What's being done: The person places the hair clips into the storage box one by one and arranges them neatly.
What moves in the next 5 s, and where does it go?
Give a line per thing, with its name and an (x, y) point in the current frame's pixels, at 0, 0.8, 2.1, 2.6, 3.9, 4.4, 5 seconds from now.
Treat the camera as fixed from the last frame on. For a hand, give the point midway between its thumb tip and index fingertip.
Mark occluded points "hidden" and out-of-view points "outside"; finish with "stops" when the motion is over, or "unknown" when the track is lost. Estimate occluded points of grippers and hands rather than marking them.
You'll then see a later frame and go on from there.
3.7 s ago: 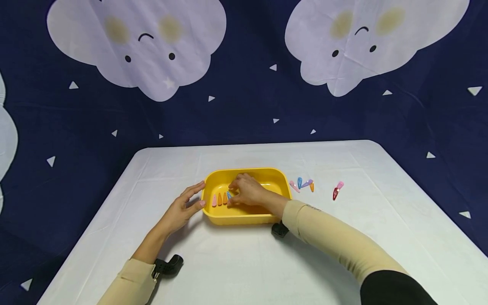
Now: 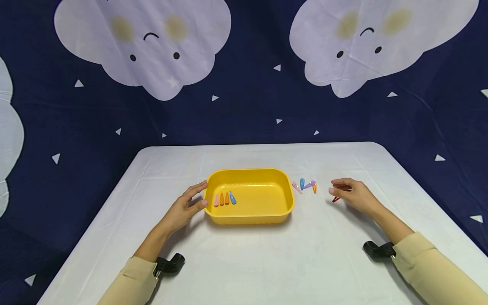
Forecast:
red hair clip: (336, 198) (337, 196) (337, 195) (337, 196) (337, 192) (329, 182) (310, 172)
right hand: (332, 186) (336, 195) (336, 197) (336, 196) (336, 193) (329, 184) (308, 174)

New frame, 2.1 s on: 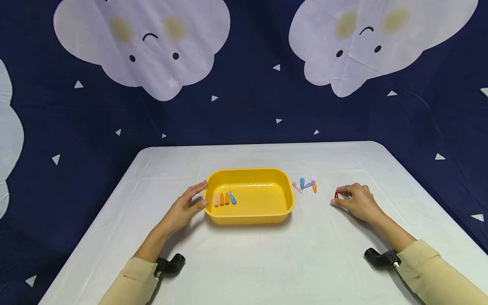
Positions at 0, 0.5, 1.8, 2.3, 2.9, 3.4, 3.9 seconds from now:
red hair clip: (336, 195) (336, 196) (336, 192) (329, 182) (310, 172) (289, 169) (275, 168)
right hand: (336, 196) (336, 196) (336, 193) (329, 183) (308, 174) (288, 170) (273, 169)

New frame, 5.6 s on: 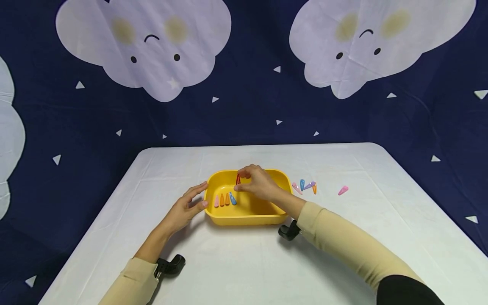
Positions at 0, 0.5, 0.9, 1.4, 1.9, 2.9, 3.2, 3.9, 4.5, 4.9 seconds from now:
red hair clip: (238, 179) (237, 182) (237, 187) (238, 192) (239, 195) stops
right hand: (236, 181) (235, 184) (235, 189) (236, 195) (237, 198) (237, 200) (237, 200) (236, 195) (247, 179) (264, 168)

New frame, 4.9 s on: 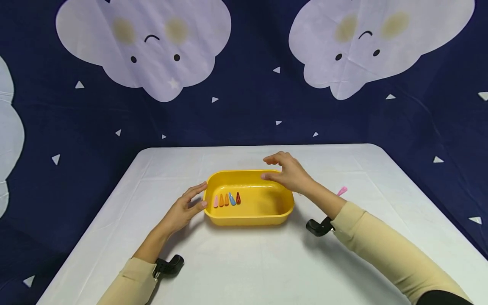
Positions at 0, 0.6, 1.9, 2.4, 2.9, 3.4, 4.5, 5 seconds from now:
right hand: (263, 169) (287, 165) (326, 176) (335, 180) (337, 184) (338, 188) stops

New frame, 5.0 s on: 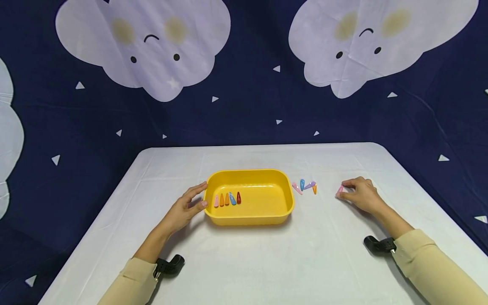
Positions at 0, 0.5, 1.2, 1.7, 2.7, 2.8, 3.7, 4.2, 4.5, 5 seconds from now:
pink hair clip: (340, 191) (339, 191) (337, 188) (326, 178) (297, 170) (294, 169) (261, 176) (249, 179) (245, 181) (241, 184)
right hand: (341, 189) (341, 190) (339, 186) (327, 178) (297, 170) (294, 170) (261, 175) (249, 179) (244, 181) (240, 183)

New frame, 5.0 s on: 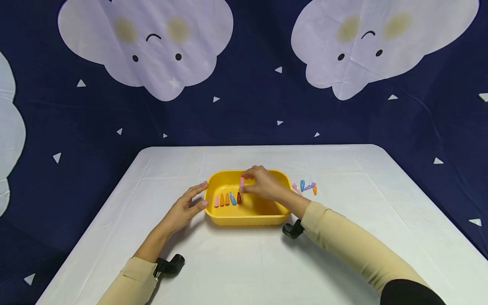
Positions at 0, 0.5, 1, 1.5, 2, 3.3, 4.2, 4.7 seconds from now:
pink hair clip: (242, 184) (242, 187) (244, 193) (244, 196) stops
right hand: (241, 184) (241, 187) (244, 193) (244, 197) (243, 199) (243, 195) (253, 172) (277, 162)

